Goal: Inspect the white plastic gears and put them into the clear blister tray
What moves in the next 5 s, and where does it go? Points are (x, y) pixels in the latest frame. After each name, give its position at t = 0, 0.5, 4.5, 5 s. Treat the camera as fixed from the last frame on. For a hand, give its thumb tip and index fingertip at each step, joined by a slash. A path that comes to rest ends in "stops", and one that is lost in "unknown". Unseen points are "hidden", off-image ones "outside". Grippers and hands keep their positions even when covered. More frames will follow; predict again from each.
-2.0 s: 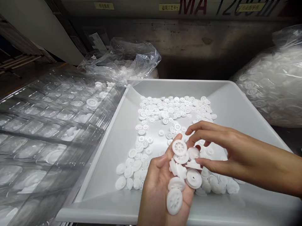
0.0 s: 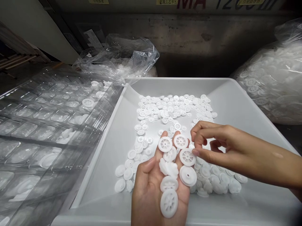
handful of white plastic gears: (176, 171) (175, 171) (184, 175) (185, 174)
left hand: (155, 146)/(166, 129) (155, 149)/(165, 131) (177, 183)/(181, 136) (172, 177)/(178, 134)
right hand: (191, 151)/(199, 160) (187, 154)/(192, 152) unknown

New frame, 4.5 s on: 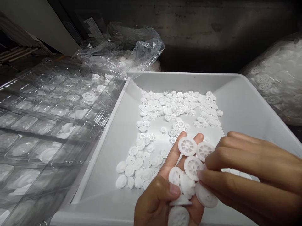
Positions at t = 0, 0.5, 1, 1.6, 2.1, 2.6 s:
left hand: (183, 186)/(186, 135) (178, 179)/(182, 133) (177, 172)/(183, 133) (184, 176)/(190, 134) (180, 172)/(186, 133) (182, 167)/(188, 132)

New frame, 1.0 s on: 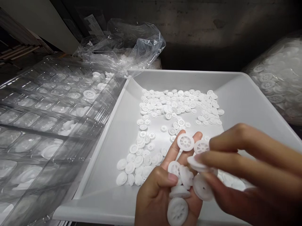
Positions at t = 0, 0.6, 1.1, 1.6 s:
left hand: (176, 169)/(184, 131) (184, 173)/(190, 133) (180, 170)/(186, 131) (181, 165)/(188, 131)
right hand: (210, 159)/(204, 163) (207, 175)/(193, 183) (206, 183)/(217, 193) (201, 174)/(194, 165)

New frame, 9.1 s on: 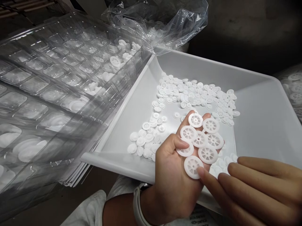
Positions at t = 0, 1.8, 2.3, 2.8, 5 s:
handful of white plastic gears: (199, 142) (203, 148) (204, 147) (206, 149) (197, 146)
left hand: (192, 139)/(201, 111) (195, 144)/(199, 114) (196, 145)/(203, 113) (199, 145)/(203, 115) (188, 135)/(186, 118)

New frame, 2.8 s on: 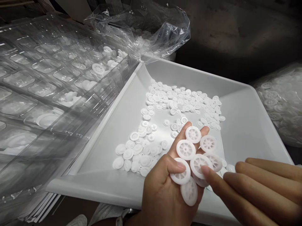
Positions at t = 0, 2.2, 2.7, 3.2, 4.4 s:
handful of white plastic gears: (195, 163) (187, 158) (222, 176) (208, 165) (232, 185)
left hand: (187, 161)/(191, 125) (177, 149)/(176, 127) (229, 169)/(228, 131) (197, 154)/(194, 112) (199, 149)/(195, 132)

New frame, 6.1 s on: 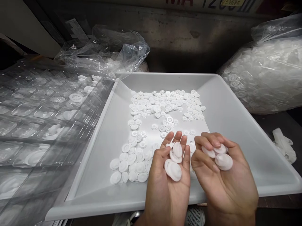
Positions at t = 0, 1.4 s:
handful of white plastic gears: (196, 159) (177, 168)
left hand: (170, 144)/(166, 134) (176, 147)/(176, 131)
right hand: (218, 137)/(223, 148) (181, 166)/(181, 158)

